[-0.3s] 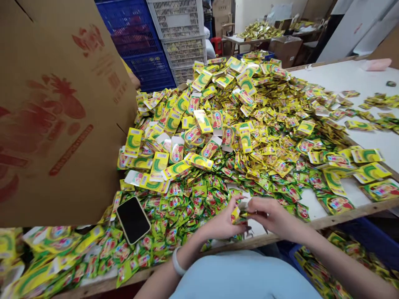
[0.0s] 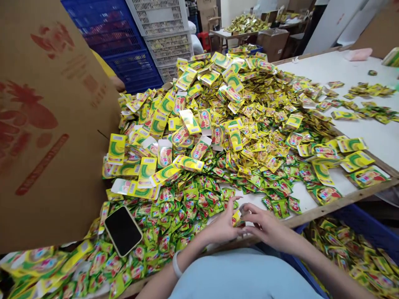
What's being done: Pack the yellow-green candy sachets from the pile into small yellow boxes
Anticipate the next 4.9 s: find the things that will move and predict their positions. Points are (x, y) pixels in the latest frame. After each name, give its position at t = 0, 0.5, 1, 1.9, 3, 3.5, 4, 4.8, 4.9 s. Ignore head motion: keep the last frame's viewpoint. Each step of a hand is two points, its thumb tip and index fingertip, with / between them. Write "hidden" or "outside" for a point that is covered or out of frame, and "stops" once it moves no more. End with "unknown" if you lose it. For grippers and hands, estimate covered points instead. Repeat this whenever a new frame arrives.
small yellow candy box: (189, 164) (189, 164) (189, 164) (188, 164) (219, 193) (222, 204) (230, 218) (278, 163) hidden
bunch of yellow-green candy sachets: hidden (247, 170) (252, 176) (243, 192) (235, 179) (231, 197) hidden hidden hidden
left hand: (251, 236)/(242, 199) (233, 181)/(235, 175) (233, 179)/(235, 176) (196, 166)/(179, 161) (236, 204)/(231, 200) (236, 224)/(234, 195) (242, 241)/(245, 216) (245, 203)/(243, 179) (236, 186)/(238, 178)
right hand: (242, 227)/(237, 231) (251, 169)/(253, 166) (261, 177)/(259, 183) (236, 197)/(235, 196) (237, 183)/(232, 179) (233, 202)/(228, 203) (234, 212)/(235, 221) (278, 171)/(278, 171) (277, 163)/(280, 157)

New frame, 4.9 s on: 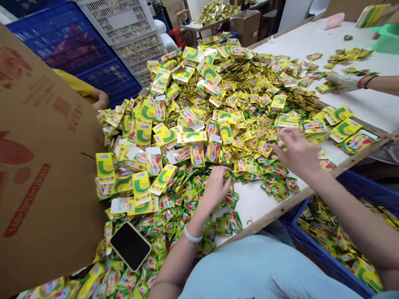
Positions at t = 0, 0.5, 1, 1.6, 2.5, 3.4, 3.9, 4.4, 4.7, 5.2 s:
small yellow candy box: (213, 149) (213, 149) (213, 149) (214, 151) (229, 186) (240, 210) hidden hidden hidden hidden
bunch of yellow-green candy sachets: hidden (258, 159) (236, 184) (252, 190) (237, 181) hidden hidden hidden hidden hidden
bunch of yellow-green candy sachets: hidden hidden hidden hidden hidden hidden (247, 169) (255, 163) (237, 170) (253, 173)
left hand: (232, 180)/(232, 171) (238, 177)/(236, 170) (231, 183)/(233, 191) (216, 151)/(210, 147) (239, 198)/(235, 174) (253, 230)/(244, 192) (239, 169)/(243, 159) (229, 155)/(230, 161) (231, 168)/(232, 177) (220, 152)/(207, 146)
right hand: (265, 149)/(268, 142) (263, 158)/(258, 163) (239, 181)/(241, 184) (257, 191)/(253, 195) (237, 182)/(231, 180) (246, 215)/(248, 226) (249, 174)/(248, 167) (257, 167)/(256, 171) (239, 168)/(245, 174) (252, 174)/(252, 174)

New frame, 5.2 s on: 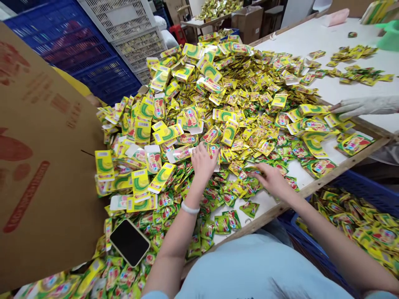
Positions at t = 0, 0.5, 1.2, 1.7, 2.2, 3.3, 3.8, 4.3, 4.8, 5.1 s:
small yellow candy box: (213, 154) (225, 169) (227, 187) (230, 200) (243, 195) hidden hidden hidden hidden hidden
small yellow candy box: (201, 161) (201, 161) (201, 161) (201, 161) (201, 161) (201, 161) (199, 167) (222, 184) (228, 196) (233, 201)
bunch of yellow-green candy sachets: (252, 172) (241, 175) (242, 171) (238, 189) hidden hidden hidden hidden hidden hidden
bunch of yellow-green candy sachets: hidden hidden hidden hidden hidden (231, 190) (239, 182) (233, 163) (236, 186) (237, 192)
left hand: (219, 151)/(207, 144) (222, 177)/(215, 173) (241, 201)/(235, 200) (247, 218)/(239, 207) (252, 209)/(250, 188) (231, 190)/(232, 188) (201, 163)/(189, 162) (234, 191)/(226, 174) (239, 210)/(233, 179) (243, 218)/(239, 184)
right hand: (251, 174)/(251, 173) (240, 180)/(239, 177) (243, 179)/(242, 175) (242, 194)/(236, 197) (263, 187)/(261, 193) (234, 182)/(234, 181) (245, 185)/(242, 186) (236, 170)/(231, 168) (240, 191)/(233, 195) (245, 200)/(247, 209)

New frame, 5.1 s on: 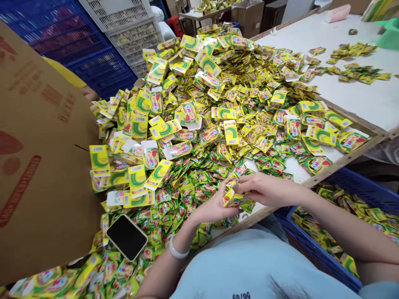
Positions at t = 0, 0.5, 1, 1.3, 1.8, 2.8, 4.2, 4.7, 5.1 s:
small yellow candy box: (230, 195) (232, 199) (277, 142) hidden hidden hidden hidden hidden hidden
small yellow candy box: (231, 132) (231, 132) (231, 132) (231, 132) (231, 132) (223, 149) (296, 132) hidden hidden
bunch of yellow-green candy sachets: hidden hidden hidden (233, 178) (228, 171) (302, 107) hidden hidden hidden
left hand: (240, 212)/(236, 179) (246, 219)/(238, 185) (217, 175)/(224, 166) (213, 168)/(217, 169) (227, 174)/(228, 180) (229, 153)/(231, 153) (236, 174)/(240, 160) (224, 160)/(228, 156) (223, 163)/(227, 161)
right hand: (242, 194)/(244, 204) (240, 200)/(245, 212) (262, 154)/(264, 152) (235, 176)/(238, 176) (232, 171)/(239, 167) (295, 109)/(302, 110) (298, 138)/(300, 136) (238, 172)/(241, 169) (239, 161)/(243, 165)

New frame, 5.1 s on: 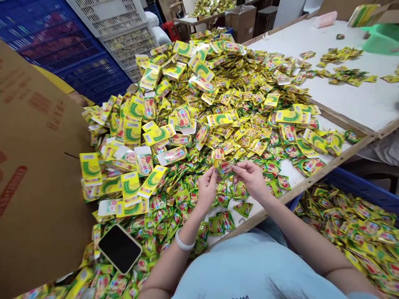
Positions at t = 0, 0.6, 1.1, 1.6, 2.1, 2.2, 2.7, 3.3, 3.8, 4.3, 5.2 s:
small yellow candy box: (218, 155) (218, 155) (218, 152) (221, 177) (225, 192) (226, 196) (231, 205) (243, 201) hidden hidden hidden
bunch of yellow-green candy sachets: (224, 169) (236, 181) (251, 175) (240, 176) (231, 175) (232, 182) hidden hidden hidden hidden hidden
bunch of yellow-green candy sachets: hidden hidden hidden hidden hidden hidden hidden hidden (231, 171) (231, 160) (224, 170)
right hand: (235, 167)/(239, 170) (237, 187)/(235, 175) (251, 179)/(253, 178) (241, 185)/(239, 178) (234, 179)/(231, 177) (234, 184)/(227, 184) (243, 200)/(247, 210) (250, 204)/(247, 211) (239, 174)/(236, 165) (239, 162)/(243, 159) (229, 174)/(230, 165)

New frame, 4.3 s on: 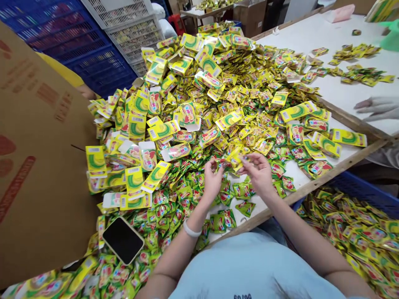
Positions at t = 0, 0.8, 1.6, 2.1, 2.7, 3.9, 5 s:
small yellow candy box: (209, 136) (209, 136) (209, 136) (209, 136) (211, 139) (219, 192) (238, 211)
bunch of yellow-green candy sachets: (234, 159) (227, 169) (226, 173) (226, 172) (251, 170) (228, 170) hidden
left hand: (221, 165)/(217, 160) (224, 172)/(226, 170) (220, 173)/(221, 180) (226, 177)/(228, 182) (215, 151)/(222, 145) (236, 191)/(232, 184) (252, 232)/(245, 196)
right hand: (242, 162)/(246, 159) (232, 173)/(233, 164) (231, 176)/(235, 174) (230, 177)/(229, 166) (250, 173)/(248, 174) (235, 175)/(232, 171) (246, 211)/(248, 214)

